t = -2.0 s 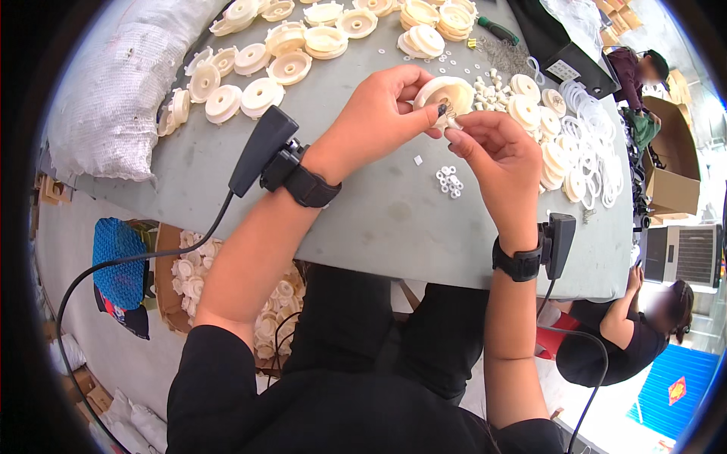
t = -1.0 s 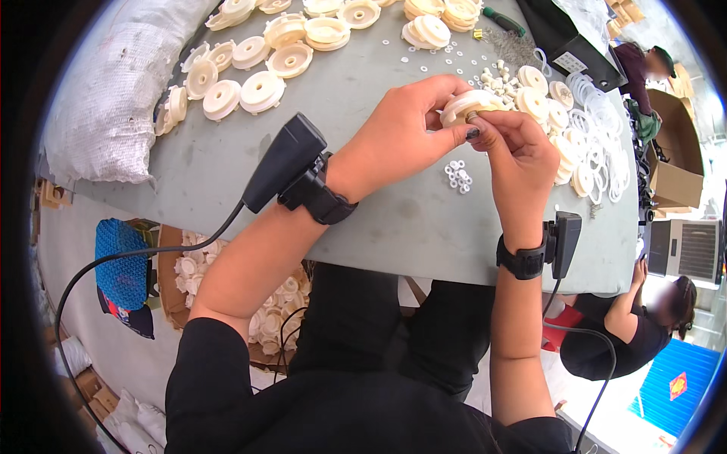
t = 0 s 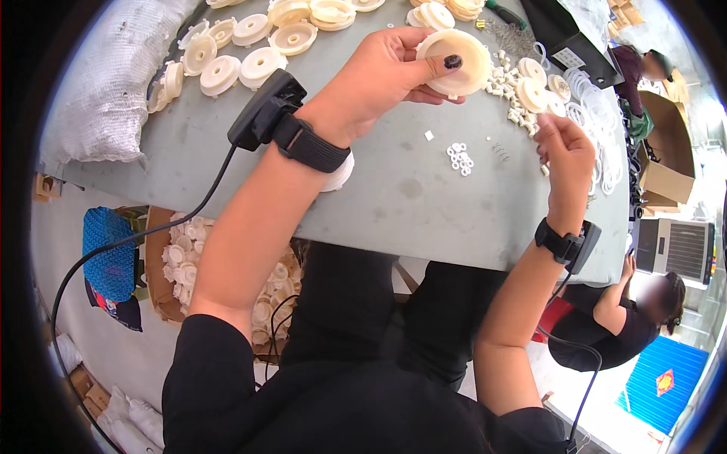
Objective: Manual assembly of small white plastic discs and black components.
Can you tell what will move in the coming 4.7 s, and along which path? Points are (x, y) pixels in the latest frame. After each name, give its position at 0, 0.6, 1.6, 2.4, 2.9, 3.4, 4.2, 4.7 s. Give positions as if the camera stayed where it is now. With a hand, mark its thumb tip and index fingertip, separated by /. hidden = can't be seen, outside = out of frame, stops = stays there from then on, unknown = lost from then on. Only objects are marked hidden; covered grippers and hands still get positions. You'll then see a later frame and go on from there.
cream plastic disc housing: (453, 62) (440, 49) (444, 81) (436, 81) (450, 74) (450, 59) (456, 67) (443, 60)
left hand: (457, 61)/(461, 55) (437, 48)/(446, 29) (433, 70)/(460, 36) (425, 67)/(451, 28) (426, 75)/(459, 33) (443, 69)/(456, 34) (434, 62)/(435, 45) (435, 53)/(421, 37)
right hand: (541, 120)/(537, 118) (474, 93)/(477, 92) (484, 81)/(474, 67) (466, 98)/(471, 88) (492, 91)/(492, 81) (471, 88)/(489, 75) (477, 89)/(491, 81) (456, 83)/(471, 70)

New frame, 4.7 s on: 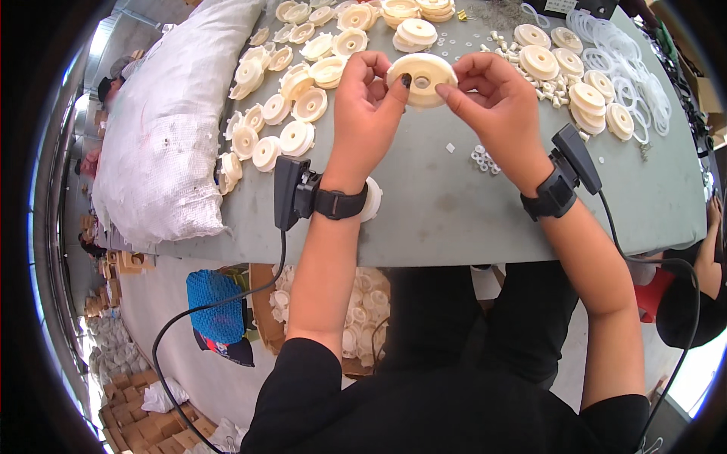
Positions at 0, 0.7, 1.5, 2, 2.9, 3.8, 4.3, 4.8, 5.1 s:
cream plastic disc housing: (421, 79) (335, 178) (316, 347) hidden hidden hidden hidden hidden hidden
cream plastic disc housing: (368, 199) (368, 199) (324, 352) hidden hidden hidden hidden hidden hidden
cream plastic disc housing: (417, 32) (417, 32) (417, 32) (417, 32) (417, 24) (464, 90) (473, 95) (474, 90) (484, 93)
left hand: (409, 78)/(394, 68) (332, 186)/(320, 161) (323, 351)/(317, 333) (441, 121)/(437, 102) (429, 38)/(417, 23) (457, 81)/(465, 78) (471, 98)/(477, 86) (467, 97)/(479, 85) (482, 106)/(489, 82)
right hand: (441, 94)/(451, 75) (466, 69)/(461, 66) (484, 50)/(481, 40) (520, 82)/(524, 69) (493, 67)/(496, 65) (478, 108)/(483, 95) (482, 113)/(480, 93) (489, 103)/(478, 97) (495, 100)/(494, 95)

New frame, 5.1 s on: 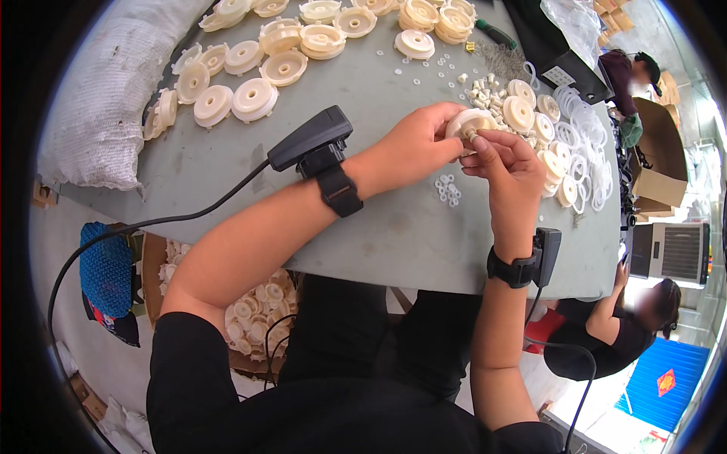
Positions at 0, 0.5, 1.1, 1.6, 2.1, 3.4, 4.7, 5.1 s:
cream plastic disc housing: (471, 129) (468, 129) (470, 130) (469, 125) (468, 131) (437, 93) (452, 134) (458, 143)
left hand: (467, 141)/(477, 121) (471, 146)/(474, 121) (467, 140)/(466, 118) (462, 140)/(463, 112) (469, 149)/(465, 116) (441, 88)/(441, 80) (435, 127)/(471, 103) (430, 134)/(466, 107)
right hand: (481, 141)/(479, 135) (476, 140)/(474, 132) (479, 141)/(476, 135) (477, 138)/(472, 133) (480, 144)/(477, 136) (537, 172)/(538, 168) (471, 137)/(473, 129) (472, 147)/(469, 141)

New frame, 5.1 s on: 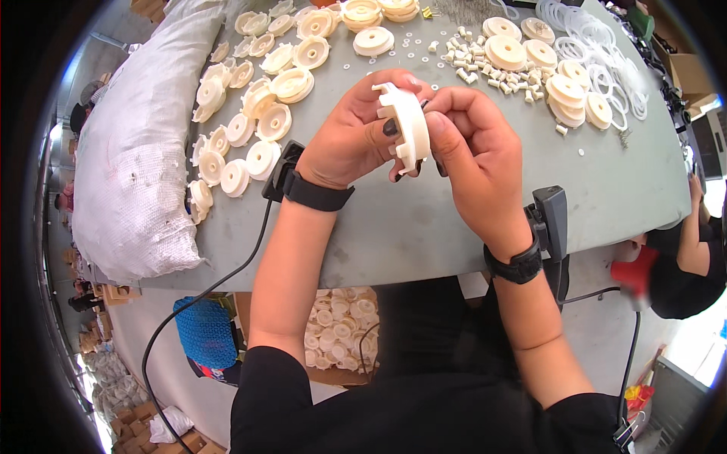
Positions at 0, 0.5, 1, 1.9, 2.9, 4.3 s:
cream plastic disc housing: (406, 127) (400, 130) (378, 141) (311, 331) hidden hidden
left hand: (387, 130)/(414, 82) (384, 131)/(406, 82) (382, 156)/(386, 120) (330, 329)/(311, 311) (391, 210)/(392, 194) (416, 104)/(393, 79)
right hand: (435, 119)/(434, 113) (426, 138)/(427, 130) (483, 103)/(476, 98) (503, 95)/(494, 88) (570, 85)/(574, 69) (494, 75)/(491, 72)

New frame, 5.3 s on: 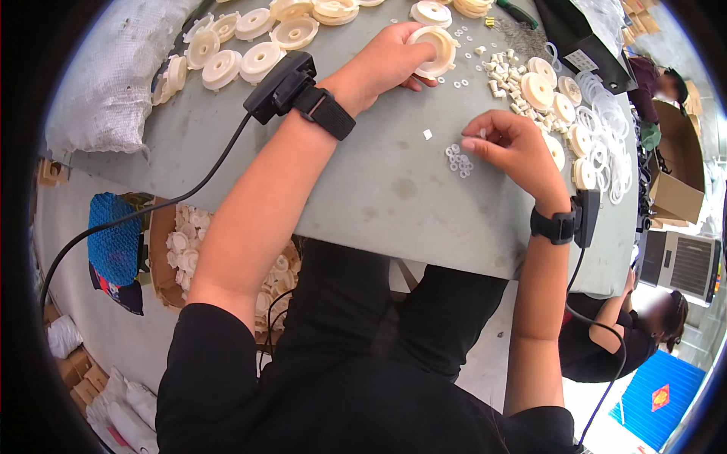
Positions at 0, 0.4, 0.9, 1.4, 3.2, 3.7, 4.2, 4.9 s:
cream plastic disc housing: (431, 51) (414, 34) (428, 48) (439, 46) (452, 79) stops
left hand: (439, 50)/(442, 45) (425, 30)/(422, 25) (430, 49)/(429, 39) (437, 51)/(435, 38) (472, 88)/(469, 75) (465, 80)/(465, 75) stops
right hand: (469, 139)/(473, 137) (531, 106)/(532, 105) (573, 90)/(570, 86) (516, 43)/(521, 40) (484, 92)/(490, 81) (490, 90)/(495, 80) (486, 86)/(488, 83) (492, 85)/(496, 81)

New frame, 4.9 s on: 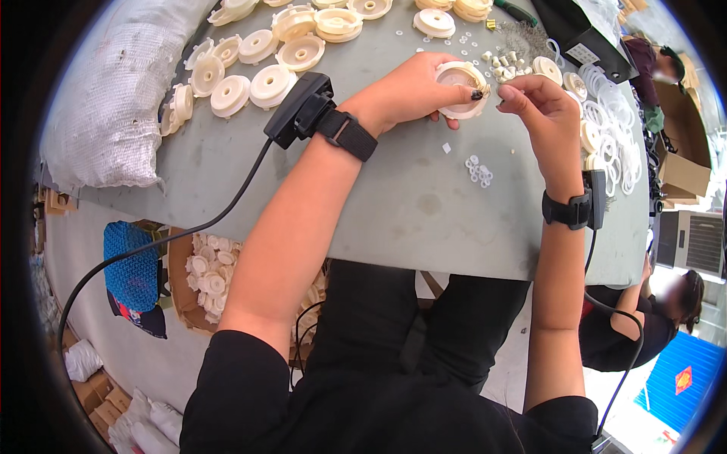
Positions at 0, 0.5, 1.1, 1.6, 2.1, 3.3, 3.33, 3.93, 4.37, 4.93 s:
cream plastic disc housing: (461, 90) (457, 87) (451, 65) (477, 68) (483, 80) (477, 73) (480, 73) (465, 77) (469, 81) (462, 74)
small white plastic plug: hidden hidden hidden hidden hidden (485, 86) (488, 86) (477, 83) (469, 82) (465, 79)
small metal spring: (498, 93) (499, 91) (502, 81) (482, 83) (482, 81) (476, 77) (479, 78) hidden hidden hidden
left hand: (481, 95)/(474, 87) (475, 88)/(472, 89) (446, 85)/(452, 48) (480, 83)/(494, 46) (490, 83)/(493, 57) (472, 79)/(488, 50) (474, 80)/(490, 50) (474, 86)/(472, 59) (473, 82)/(477, 70) (457, 71)/(462, 66)
right hand: (503, 94)/(506, 89) (501, 103)/(506, 86) (510, 85)/(508, 83) (490, 89)/(493, 83) (494, 87)/(488, 81) (500, 90)/(491, 81) (501, 90)/(492, 81) (471, 91)/(476, 88) (475, 92)/(481, 84) (474, 87)/(476, 79)

